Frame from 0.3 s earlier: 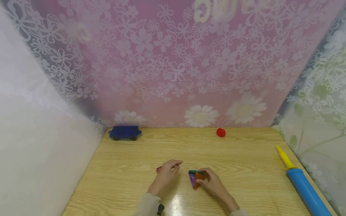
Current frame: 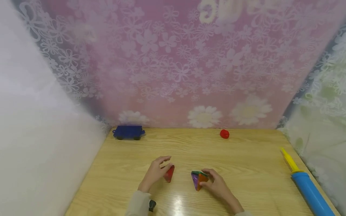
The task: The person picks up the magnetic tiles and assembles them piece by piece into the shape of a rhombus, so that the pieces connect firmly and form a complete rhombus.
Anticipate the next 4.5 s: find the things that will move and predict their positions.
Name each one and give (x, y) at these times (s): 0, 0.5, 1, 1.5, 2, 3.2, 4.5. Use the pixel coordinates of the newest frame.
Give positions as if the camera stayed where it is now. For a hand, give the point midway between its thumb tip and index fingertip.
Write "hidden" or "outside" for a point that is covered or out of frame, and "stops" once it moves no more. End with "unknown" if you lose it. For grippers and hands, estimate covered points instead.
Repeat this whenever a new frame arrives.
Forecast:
purple, green and orange magnetic tile pyramid: (199, 179) (199, 179) (199, 178) (198, 177) (197, 176) (197, 175) (195, 172)
red magnetic tile pyramid: (169, 173) (168, 172) (170, 173) (175, 174) (181, 175) (187, 175) (185, 172)
left hand: (175, 160) (172, 169) (174, 170) (179, 172) (185, 172) (191, 171) (191, 167)
right hand: (203, 176) (204, 177) (203, 177) (204, 176) (204, 174) (201, 172) (197, 168)

